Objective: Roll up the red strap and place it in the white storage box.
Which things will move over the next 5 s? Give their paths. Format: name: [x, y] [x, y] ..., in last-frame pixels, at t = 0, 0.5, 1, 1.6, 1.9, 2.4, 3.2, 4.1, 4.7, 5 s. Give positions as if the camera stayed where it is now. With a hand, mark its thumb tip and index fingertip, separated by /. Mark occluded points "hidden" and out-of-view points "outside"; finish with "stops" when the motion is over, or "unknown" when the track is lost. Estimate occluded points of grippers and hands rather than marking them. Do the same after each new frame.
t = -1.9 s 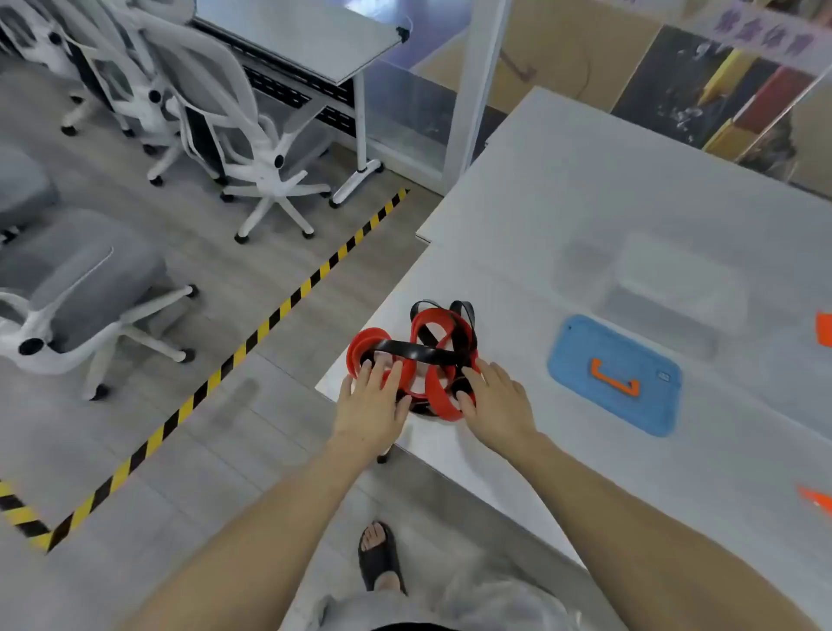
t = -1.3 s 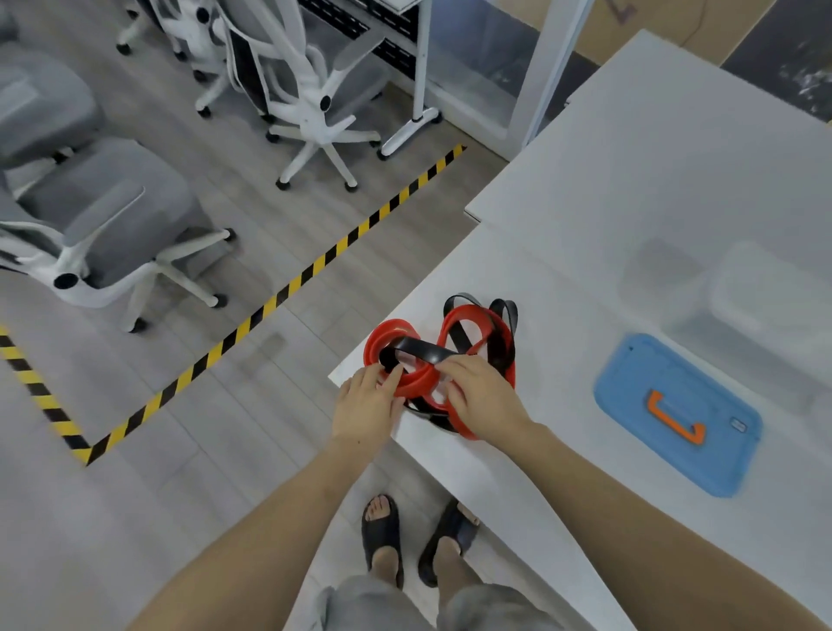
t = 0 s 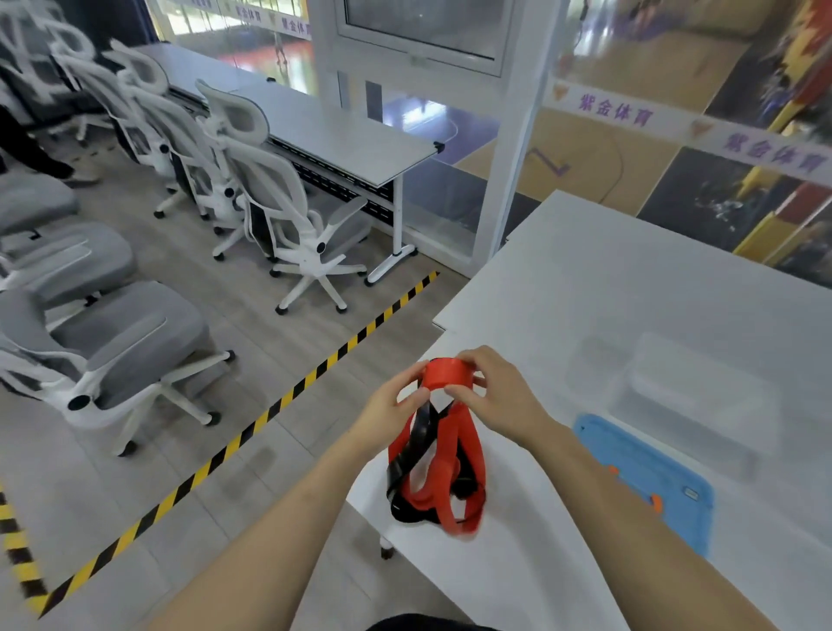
red strap: [446, 442] [460, 436] [455, 439] [457, 443] [464, 437] [477, 371] [504, 324] [582, 541] [610, 608] [561, 602]
black strap: [419, 466] [428, 464] [437, 443] stops
left hand: [429, 385]/[434, 363] [436, 359]/[450, 360] [444, 342]/[455, 346] [463, 338]/[469, 344] [440, 359]/[449, 358] [424, 460]/[431, 453] [504, 399]/[471, 334] [605, 522]/[608, 489] [623, 568]/[618, 547] [559, 576]/[515, 515]
right hand: [447, 385]/[451, 365] [468, 353]/[478, 340] [482, 385]/[477, 378] [475, 381]/[475, 355] [483, 367]/[478, 358] [495, 298]/[502, 280] [540, 245]/[525, 243] [668, 582]/[679, 590] [694, 628]/outside [625, 627]/[653, 622]

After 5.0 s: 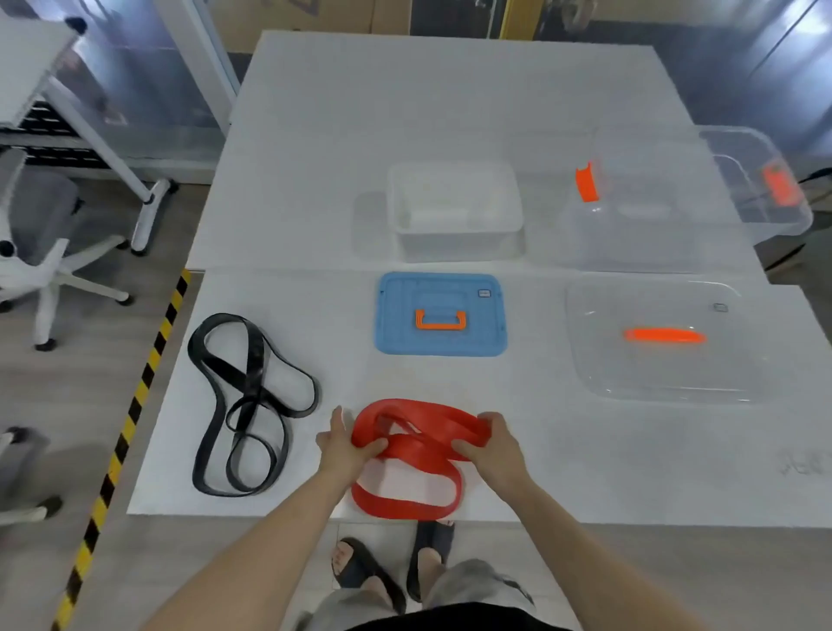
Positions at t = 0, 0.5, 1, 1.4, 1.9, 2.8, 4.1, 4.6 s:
red strap: [416, 449] [436, 432] [427, 439] [418, 440] [428, 427] stops
left hand: [392, 441]/[346, 412] [387, 410]/[376, 400] [383, 418]/[355, 401] [372, 412]/[350, 394] [252, 448]/[241, 426] [205, 462]/[210, 452] [180, 471]/[196, 456] [199, 401]/[196, 373]
right hand: [453, 442]/[475, 420] [473, 428]/[488, 406] [471, 412]/[493, 373] [459, 401]/[466, 371] [330, 423]/[333, 395] [257, 423]/[287, 393] [252, 455]/[266, 429] [279, 428]/[281, 395]

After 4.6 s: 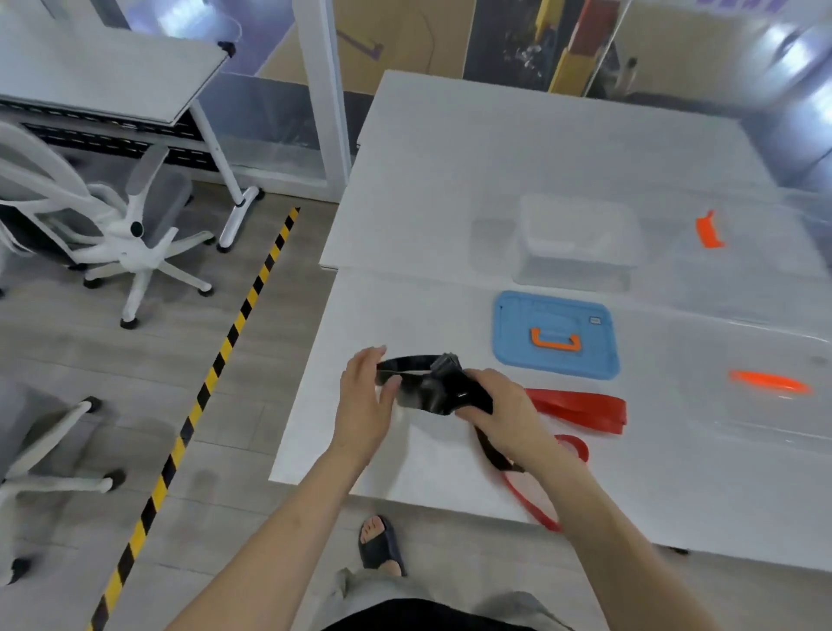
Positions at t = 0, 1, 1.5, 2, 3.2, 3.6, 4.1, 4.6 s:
red strap: [572, 423] [572, 423] [572, 423] [572, 423] [572, 423] [572, 423] [572, 423] [556, 439]
black strap: [439, 388] outside outside outside outside stops
left hand: [393, 375]/[385, 350] outside outside/[823, 460] outside outside/[824, 516] [707, 564]/[679, 524] [571, 552]/[555, 515] [550, 536]/[551, 504]
right hand: [463, 408]/[461, 379] outside outside outside outside [778, 512]/[759, 489] [632, 524]/[606, 500] [595, 511]/[588, 508]

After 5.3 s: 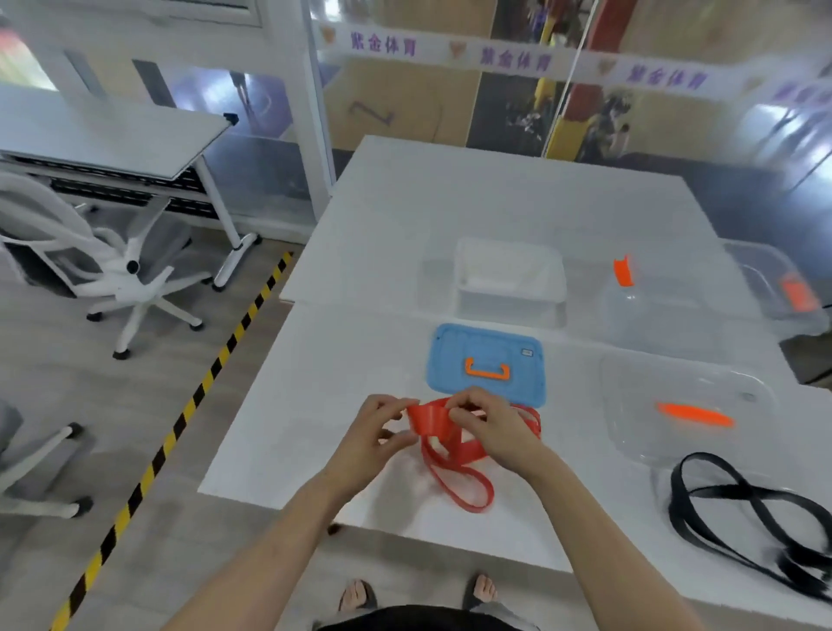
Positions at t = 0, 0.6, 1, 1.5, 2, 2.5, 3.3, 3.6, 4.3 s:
red strap: [458, 442] [480, 410] [521, 363] [551, 341] [560, 322] [551, 319] [533, 359] [528, 357] [519, 326]
left hand: [415, 433]/[420, 403] [474, 351]/[480, 317] [523, 252]/[538, 220] [573, 212]/[584, 186] [507, 188]/[513, 177] [498, 221]/[511, 206] [525, 326]/[506, 310] [525, 300]/[525, 284] [491, 244]/[500, 216]
right hand: [453, 411]/[448, 414] [504, 359]/[503, 351] [560, 316]/[572, 297] [573, 302]/[587, 283] [570, 304]/[589, 283] [579, 280]/[591, 264] [541, 311]/[555, 303] [534, 319]/[552, 306] [539, 318]/[551, 288]

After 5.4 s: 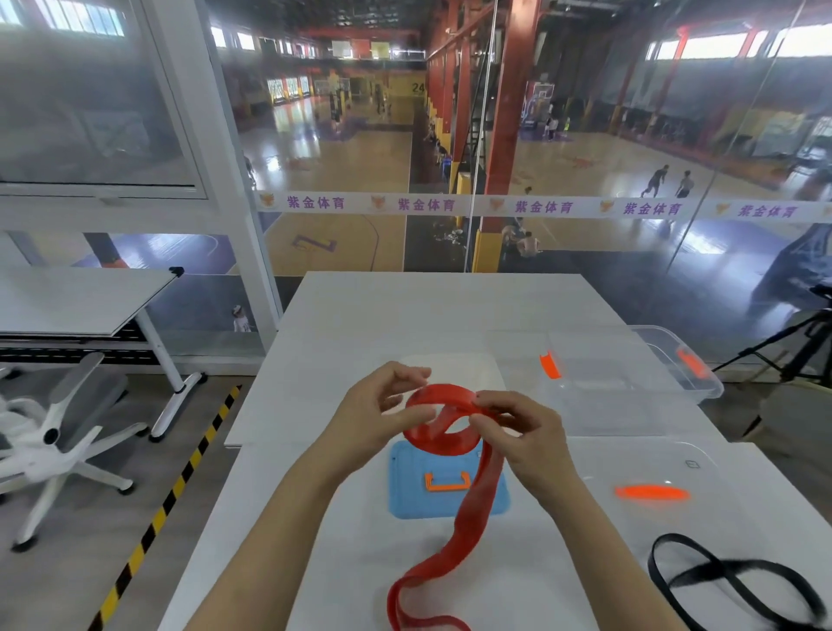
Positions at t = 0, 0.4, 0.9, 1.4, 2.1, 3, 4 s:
red strap: [455, 445] [446, 471] [445, 468] [442, 458] [438, 458] [453, 445] [465, 444]
left hand: [434, 410]/[426, 388] [449, 456]/[449, 426] [440, 443]/[446, 425] [441, 427]/[448, 402] [441, 439]/[441, 402] [439, 427]/[439, 392] [445, 420]/[446, 382]
right hand: [473, 419]/[474, 402] [452, 445]/[469, 433] [459, 461]/[477, 446] [461, 439]/[471, 419] [450, 447]/[461, 419] [470, 438]/[494, 416] [484, 437]/[499, 419]

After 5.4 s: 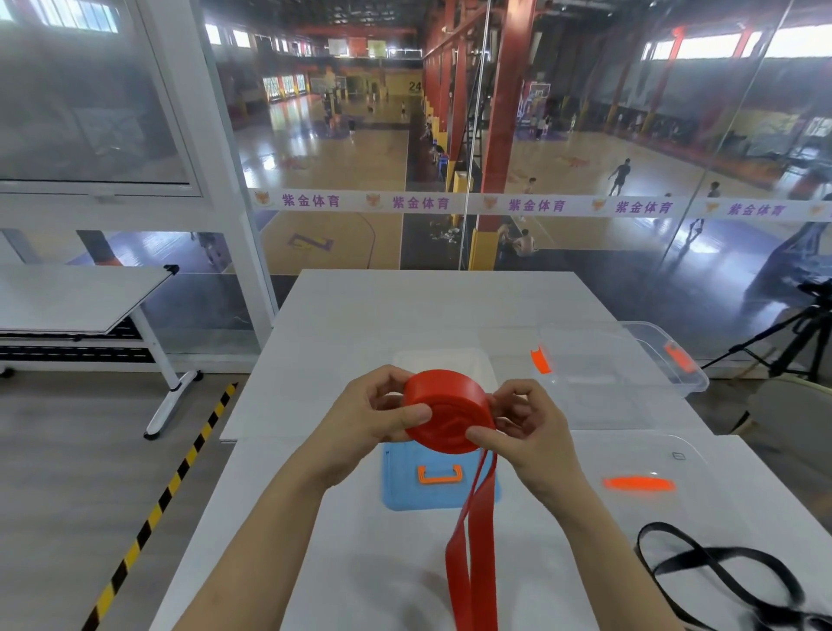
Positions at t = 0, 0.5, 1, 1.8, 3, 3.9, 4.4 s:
red strap: [450, 424] [443, 450] [451, 431] [451, 436] [447, 436] [445, 445] [450, 438]
left hand: [430, 406]/[427, 389] [444, 445]/[443, 410] [433, 416]/[437, 391] [438, 413]/[444, 390] [436, 426]/[435, 395] [443, 430]/[439, 385] [435, 411]/[441, 395]
right hand: [467, 432]/[493, 398] [455, 445]/[470, 416] [473, 440]/[486, 408] [460, 437]/[476, 401] [463, 430]/[475, 404] [464, 438]/[464, 410] [473, 437]/[479, 406]

